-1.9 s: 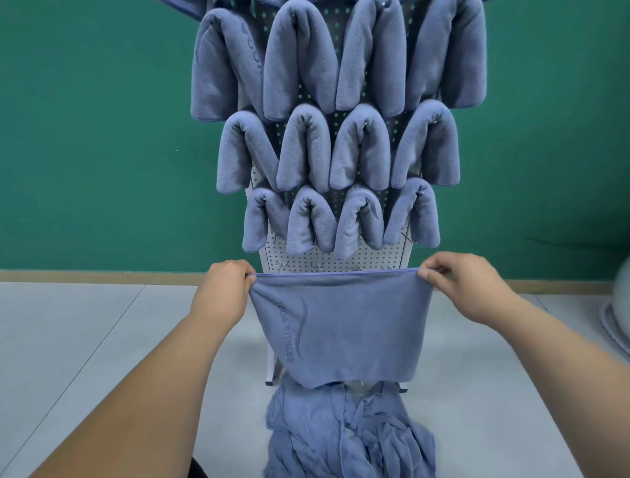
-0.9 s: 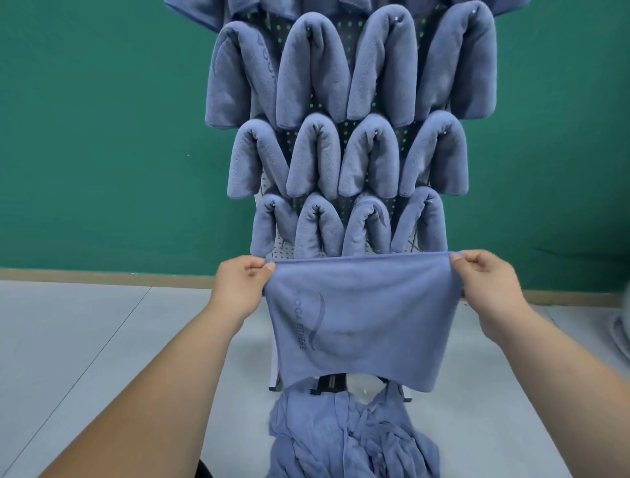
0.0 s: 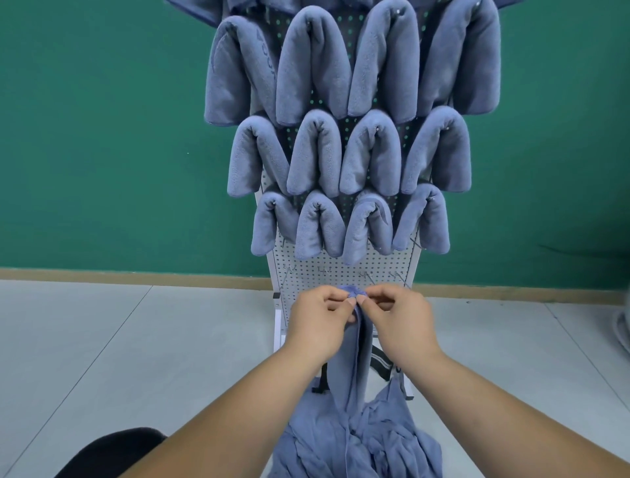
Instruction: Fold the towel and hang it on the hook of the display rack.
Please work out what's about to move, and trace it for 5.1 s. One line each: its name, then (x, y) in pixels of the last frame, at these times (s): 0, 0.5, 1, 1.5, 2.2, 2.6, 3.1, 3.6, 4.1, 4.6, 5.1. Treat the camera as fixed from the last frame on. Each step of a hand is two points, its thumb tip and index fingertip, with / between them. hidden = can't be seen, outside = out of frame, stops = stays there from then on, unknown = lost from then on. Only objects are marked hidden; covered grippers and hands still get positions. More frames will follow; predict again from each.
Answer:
blue towel: (351, 355) (354, 357) (376, 340) (366, 331) (354, 326) (355, 364) (334, 308) (352, 311) (352, 312) stops
left hand: (349, 299)/(351, 300) (343, 304)/(364, 302) (318, 324)/(324, 322) (310, 311)/(302, 314) (302, 309)/(306, 293) (349, 284)/(351, 284) (282, 246)/(288, 245) (274, 271)/(276, 280) (271, 283)/(279, 280) (286, 299)/(288, 293) (290, 305)/(288, 306)
right hand: (361, 298)/(361, 298) (354, 309)/(362, 301) (384, 288)/(379, 282) (394, 293)/(389, 292) (376, 298)/(377, 297) (354, 313)/(360, 286) (388, 352)/(413, 341) (413, 277)/(422, 273) (420, 286)/(416, 278) (417, 311)/(411, 292) (421, 304)/(417, 291)

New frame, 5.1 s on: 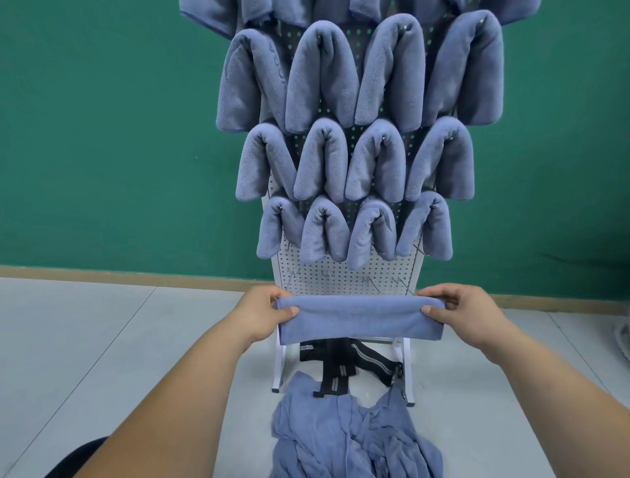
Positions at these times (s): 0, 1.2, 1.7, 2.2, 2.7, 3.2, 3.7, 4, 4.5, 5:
blue towel: (359, 317) (357, 316) (339, 296) (324, 299) (268, 257) (266, 235) (270, 241) (272, 252) (285, 259) (285, 259)
blue towel: hidden hidden hidden hidden hidden hidden hidden hidden (305, 434) (311, 472)
left hand: (294, 308)/(292, 309) (290, 290)/(279, 308) (327, 298)/(320, 277) (316, 311)/(322, 297) (287, 276)/(284, 258) (273, 251)/(278, 246) (277, 254)/(281, 262) (277, 286)/(277, 282) (281, 385)/(274, 360) outside
right hand: (424, 309)/(420, 297) (412, 300)/(419, 305) (355, 296)/(363, 295) (342, 291)/(333, 286) (289, 280)/(287, 258) (296, 254)/(295, 244) (296, 258)/(292, 254) (288, 284)/(303, 267) (334, 400)/(339, 374) outside/(336, 461)

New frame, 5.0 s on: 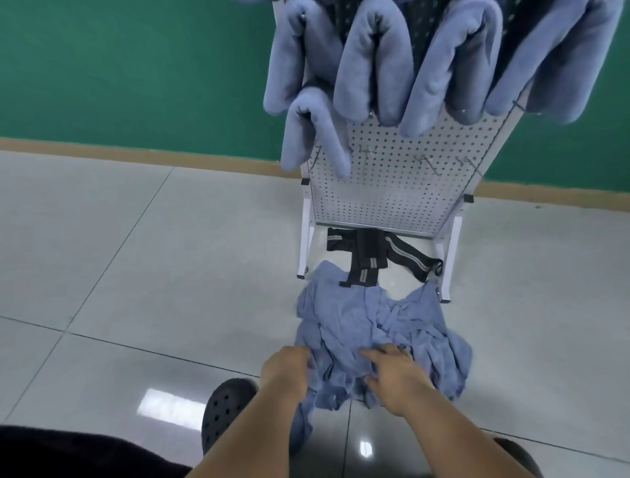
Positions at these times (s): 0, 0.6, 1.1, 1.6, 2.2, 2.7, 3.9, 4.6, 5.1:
blue towel: (335, 355) (336, 363) (414, 303) (408, 268) (426, 243) (415, 220) (421, 218) (428, 246) (411, 234)
left hand: (301, 377)/(307, 364) (323, 300)/(333, 293) (390, 146)/(392, 130) (393, 184)/(386, 179) (359, 195)/(361, 192) (304, 199)/(307, 200) (354, 119)/(354, 128) (388, 155)/(395, 140) (426, 152)/(435, 132)
right hand: (367, 374)/(361, 347) (342, 316)/(354, 321) (406, 189)/(436, 190) (429, 197)/(440, 194) (474, 159)/(483, 177) (567, 157)/(564, 177) (484, 179)/(498, 184) (507, 171)/(472, 144) (454, 156)/(473, 172)

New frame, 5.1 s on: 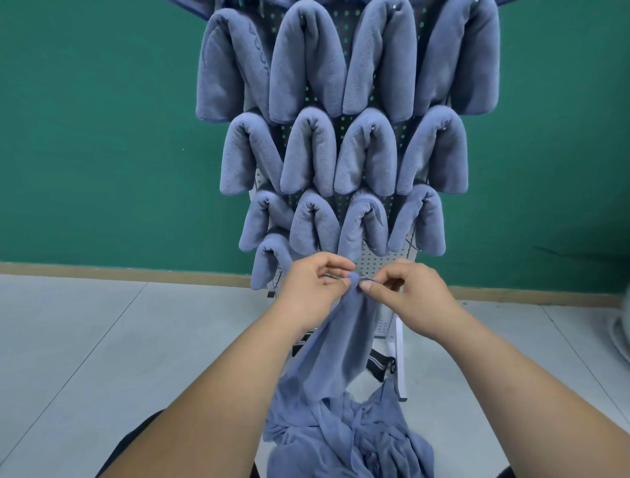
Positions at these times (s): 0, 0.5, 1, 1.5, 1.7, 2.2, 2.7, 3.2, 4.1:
blue towel: (340, 340) (358, 356) (364, 351) (338, 332) (341, 311) (352, 307) (342, 302) (362, 274) (356, 334)
left hand: (347, 282)/(350, 270) (351, 289)/(359, 275) (363, 294)/(358, 293) (287, 251)/(284, 255) (277, 251)/(275, 256) (278, 263)/(285, 262) (253, 248)/(257, 248) (271, 225)/(280, 233) (351, 277)/(350, 279)
right hand: (363, 285)/(375, 295) (362, 293)/(366, 300) (361, 305)/(370, 305) (402, 307)/(410, 304) (414, 285)/(421, 283) (430, 266)/(438, 269) (409, 270)/(421, 277) (454, 225)/(450, 232) (360, 277)/(358, 278)

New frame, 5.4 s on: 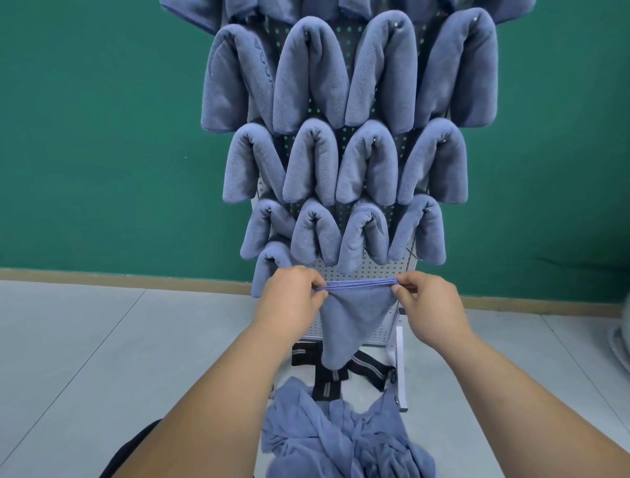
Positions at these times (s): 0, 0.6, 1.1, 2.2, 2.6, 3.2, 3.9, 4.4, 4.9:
blue towel: (352, 317) (345, 339) (352, 343) (359, 286) (371, 309) (366, 309) (362, 292) (364, 322) (341, 303)
left hand: (323, 287)/(323, 286) (303, 299)/(310, 286) (348, 276)/(352, 275) (274, 253)/(277, 268) (291, 288)/(280, 269) (304, 305)/(306, 286) (293, 266)/(288, 275) (309, 290)/(296, 302) (340, 307)/(328, 293)
right hand: (398, 286)/(392, 288) (374, 304)/(374, 301) (362, 341)/(373, 333) (427, 265)/(428, 269) (432, 284)/(448, 268) (427, 319)/(414, 295) (426, 299)/(423, 294) (416, 307)/(421, 307) (352, 306)/(361, 299)

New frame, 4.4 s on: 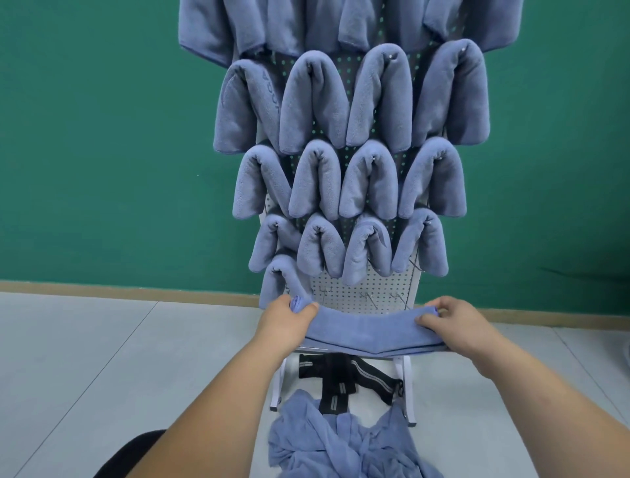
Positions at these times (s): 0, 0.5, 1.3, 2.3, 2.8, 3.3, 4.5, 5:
blue towel: (368, 332) (344, 314) (306, 291) (319, 266) (320, 270) (320, 281) (323, 285) (323, 285)
blue towel: hidden hidden hidden hidden hidden hidden outside (328, 402)
left hand: (314, 302)/(302, 313) (344, 318)/(333, 304) (308, 307)/(299, 289) (311, 278)/(312, 276) (322, 287)/(323, 278) (312, 314)/(312, 305) outside/(312, 454) (340, 371)/(347, 346)
right hand: (419, 318)/(424, 317) (355, 317)/(364, 310) (322, 292)/(315, 282) (333, 274)/(331, 273) (328, 279)/(331, 275) (327, 316)/(333, 298) (346, 472)/(341, 467) (353, 362)/(342, 346)

